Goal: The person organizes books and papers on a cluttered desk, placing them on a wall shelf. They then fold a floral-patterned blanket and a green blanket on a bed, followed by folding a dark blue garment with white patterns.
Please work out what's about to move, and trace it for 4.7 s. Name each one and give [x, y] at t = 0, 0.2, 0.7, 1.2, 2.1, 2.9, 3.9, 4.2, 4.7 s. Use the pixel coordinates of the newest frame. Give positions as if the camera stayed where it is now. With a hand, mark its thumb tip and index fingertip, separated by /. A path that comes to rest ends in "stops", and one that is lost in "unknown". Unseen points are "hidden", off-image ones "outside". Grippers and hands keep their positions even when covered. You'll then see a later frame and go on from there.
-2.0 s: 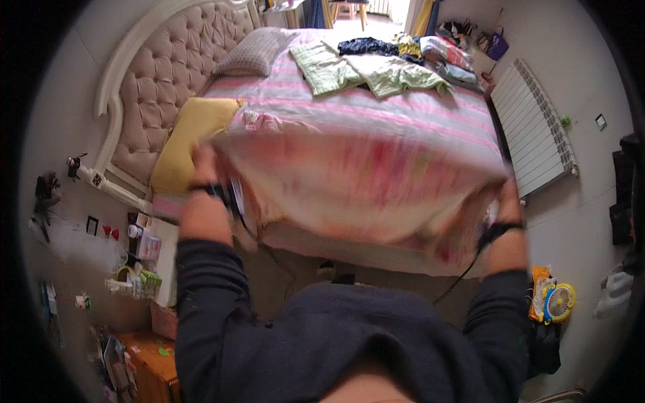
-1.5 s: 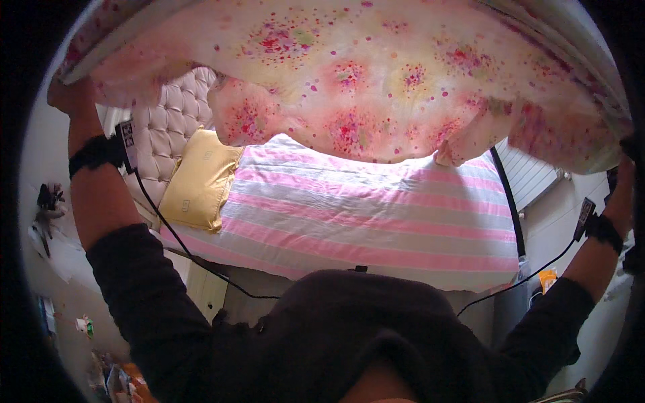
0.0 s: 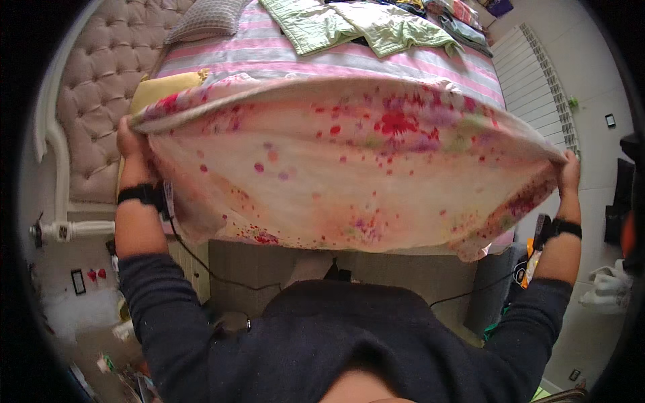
floral blanket: [348, 166] [347, 134] [337, 144] [331, 144] [304, 162] [331, 168] [319, 399] outside [438, 335]
left hand: [139, 120]/[136, 118] [200, 91]/[186, 76] [331, 216]/[329, 182] [326, 225]/[328, 198] [330, 212]/[330, 191] [351, 223]/[350, 221] unknown
right hand: [556, 154]/[558, 157] [519, 115]/[525, 112] [387, 103]/[390, 96] [374, 98]/[376, 97] [391, 98]/[399, 106] [429, 75]/[425, 82] unknown

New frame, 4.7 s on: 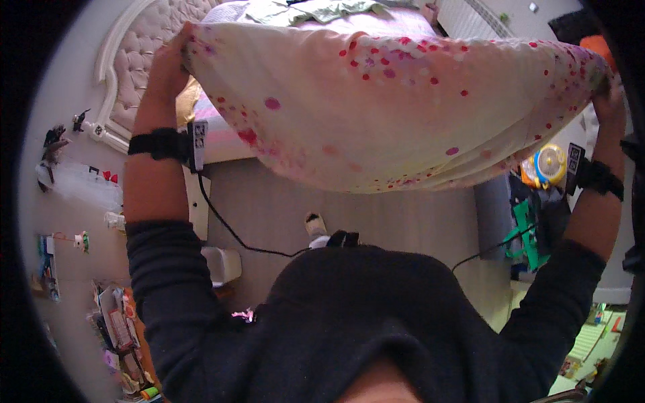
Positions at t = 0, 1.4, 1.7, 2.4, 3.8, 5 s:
floral blanket: [388, 106] [306, 32] outside [321, 75] [318, 87] [324, 105]
left hand: [153, 25]/[178, 14] outside unknown

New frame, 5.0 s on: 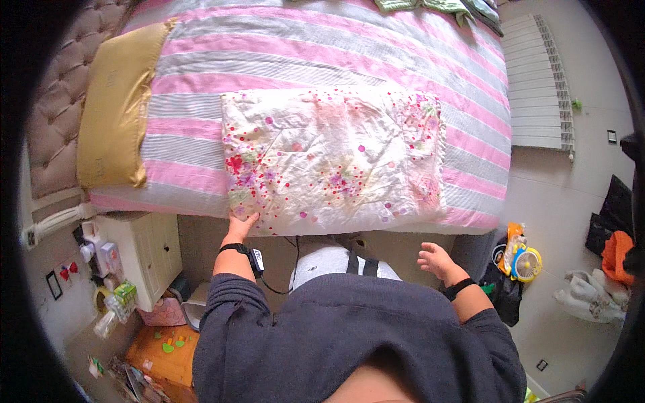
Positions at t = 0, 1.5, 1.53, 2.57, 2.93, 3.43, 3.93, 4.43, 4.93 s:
floral blanket: [335, 159] [383, 152] [384, 149] [309, 184] [124, 100] [95, 115] stops
left hand: [257, 214]/[234, 206] [264, 318]/[253, 311] [269, 328]/[259, 321] [238, 323]/[236, 318] [240, 337]/[241, 334] [225, 346]/[226, 342] [160, 264]/[162, 256] [209, 257]/[212, 249] [223, 136]/[221, 124]
right hand: [419, 252]/[421, 243] [420, 166]/[439, 158] [418, 166]/[437, 157] [413, 139]/[363, 132] [90, 62]/[84, 73] [176, 195]/[178, 191] [281, 259]/[285, 246] [371, 305]/[371, 299] [453, 259]/[453, 249]

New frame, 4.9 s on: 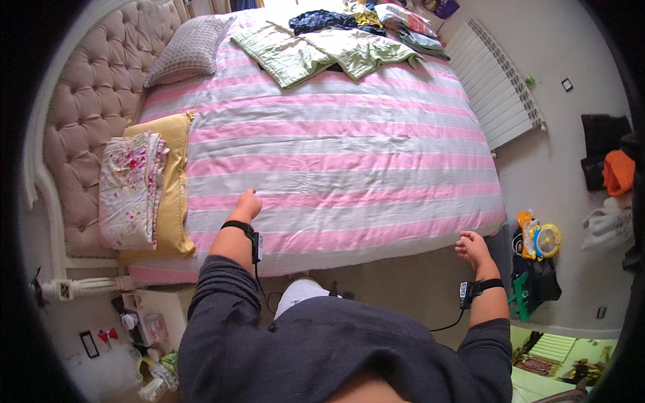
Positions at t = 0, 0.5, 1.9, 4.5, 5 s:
green and white blanket: [317, 52] [317, 52] [296, 157] hidden [405, 157]
left hand: [258, 200]/[253, 192] [274, 170]/[240, 166] [227, 212]/[223, 217] unknown
right hand: [461, 239]/[459, 233] [362, 124]/[364, 115] [385, 249]/[379, 253] unknown

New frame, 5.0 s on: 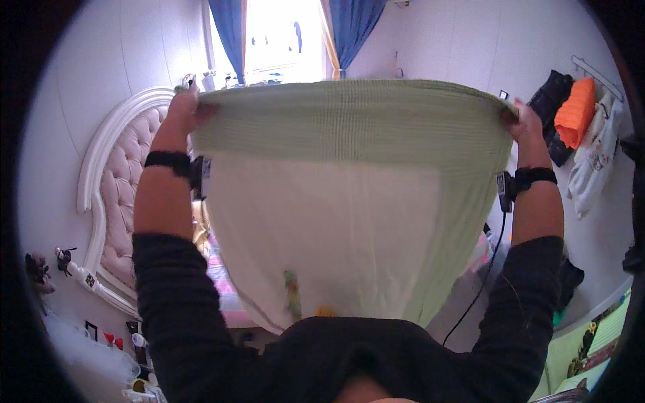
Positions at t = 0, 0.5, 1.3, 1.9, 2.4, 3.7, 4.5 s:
green and white blanket: [348, 196] [313, 121] [326, 273] [325, 240] [327, 239] [352, 225] [355, 227]
left hand: [198, 66]/[200, 67] [89, 143]/[97, 131] [225, 336]/[231, 337] [235, 201]/[236, 203] [260, 248]/[247, 250] [384, 247]/[388, 230] [279, 315]/[275, 315]
right hand: [521, 82]/[526, 74] [520, 131]/[537, 112] [452, 298]/[450, 293] [417, 187]/[415, 189] [382, 238]/[393, 243] [404, 253]/[403, 263] [388, 232]/[385, 234]

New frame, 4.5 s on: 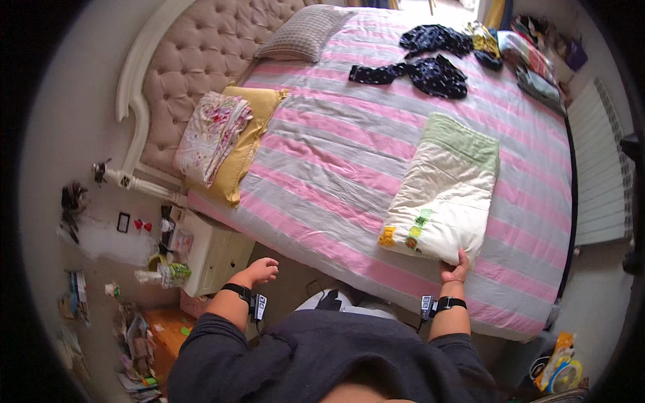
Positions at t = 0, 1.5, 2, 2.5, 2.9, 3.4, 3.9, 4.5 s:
green and white blanket: [443, 189] [347, 183] [322, 160] [324, 49] [296, 16] [295, 28] stops
left hand: [276, 269]/[277, 263] [181, 176]/[205, 183] [142, 122]/[161, 102] [199, 20]/[203, 17] [213, 36]/[208, 30] [235, 137]/[243, 132] [278, 154]/[272, 135] [296, 220]/[301, 198]
right hand: [460, 249]/[458, 243] [191, 112]/[209, 106] [188, 55]/[204, 57] outside [256, 26]/[281, 29] [315, 191]/[324, 193] [336, 209]/[352, 195] [315, 215]/[324, 200]

